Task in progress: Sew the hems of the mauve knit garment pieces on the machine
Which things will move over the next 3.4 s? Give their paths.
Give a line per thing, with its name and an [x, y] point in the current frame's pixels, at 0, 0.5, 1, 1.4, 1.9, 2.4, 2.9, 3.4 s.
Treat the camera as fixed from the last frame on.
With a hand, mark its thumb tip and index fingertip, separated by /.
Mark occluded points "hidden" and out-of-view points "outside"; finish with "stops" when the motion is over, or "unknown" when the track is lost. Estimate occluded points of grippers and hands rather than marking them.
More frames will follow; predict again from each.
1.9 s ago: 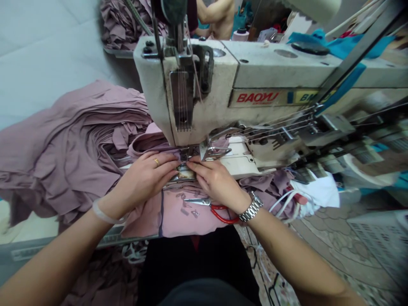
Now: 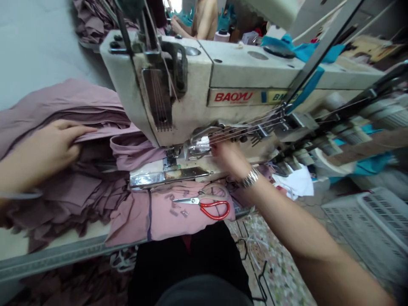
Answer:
mauve knit garment piece: [112, 133] [124, 155] [110, 164] [134, 154] [131, 152] [130, 152] [130, 151] [131, 148]
right hand: [214, 146]/[208, 141] [235, 181]/[228, 173] [263, 173]/[256, 170] [183, 186]/[174, 174] [191, 183]/[181, 172] [181, 186]/[173, 178] [180, 184]/[172, 170] [176, 181]/[171, 167]

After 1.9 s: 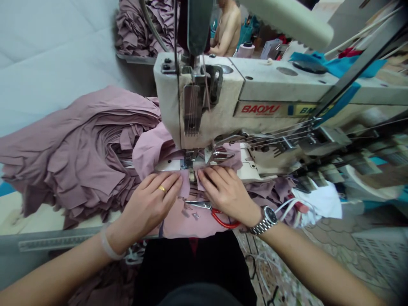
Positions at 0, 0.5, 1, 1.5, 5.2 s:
mauve knit garment piece: [155, 151] [154, 151] [154, 150] [155, 148] [156, 131]
left hand: [174, 192]/[185, 179] [179, 187]/[188, 173] [178, 185]/[188, 170] [179, 183]/[187, 172] [126, 162]/[128, 156]
right hand: [206, 186]/[197, 174] [197, 188]/[190, 179] [196, 185]/[190, 171] [193, 183]/[189, 169] [264, 187]/[259, 192]

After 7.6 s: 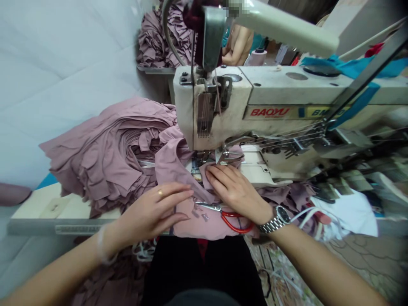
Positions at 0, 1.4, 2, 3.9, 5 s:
mauve knit garment piece: [174, 166] [171, 157] [171, 153] hidden hidden
right hand: [218, 183]/[207, 174] [206, 188]/[199, 173] [205, 183]/[199, 172] unknown

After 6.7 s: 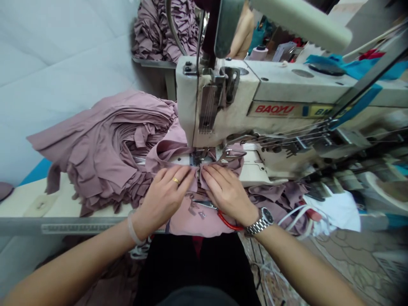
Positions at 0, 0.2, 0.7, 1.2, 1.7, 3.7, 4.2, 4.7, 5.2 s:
mauve knit garment piece: [167, 151] [167, 151] [167, 150] [167, 150] [169, 149] [172, 143] hidden hidden hidden
mauve knit garment piece: hidden hidden hidden hidden hidden hidden [152, 144] [148, 146] [168, 150]
left hand: [184, 184]/[195, 172] [185, 184]/[196, 170] [186, 183]/[196, 170] [189, 181]/[196, 168] [194, 182]/[196, 173] unknown
right hand: [208, 185]/[203, 172] [208, 184]/[202, 172] [202, 187]/[198, 173] [201, 181]/[198, 167] [203, 180]/[197, 172] [227, 153]/[224, 149] unknown

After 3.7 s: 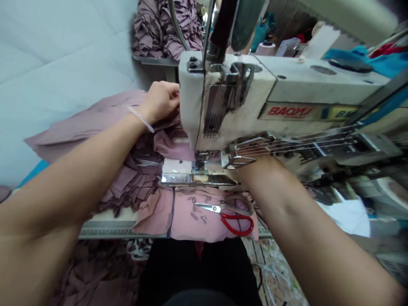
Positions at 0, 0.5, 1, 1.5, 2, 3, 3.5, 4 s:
mauve knit garment piece: hidden [152, 145] [148, 148] [169, 153] [168, 153] [168, 150] [171, 151] [171, 149]

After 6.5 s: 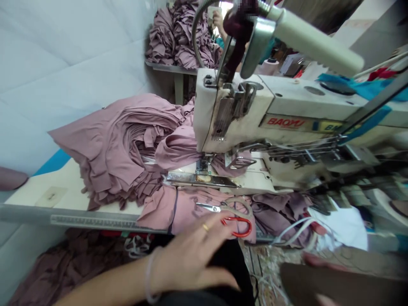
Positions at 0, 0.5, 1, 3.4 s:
brown cardboard tube: hidden [271, 286] [169, 235] [20, 143]
left hand: [227, 282]/[235, 224] outside/[230, 260] [174, 286]/[178, 246] unknown

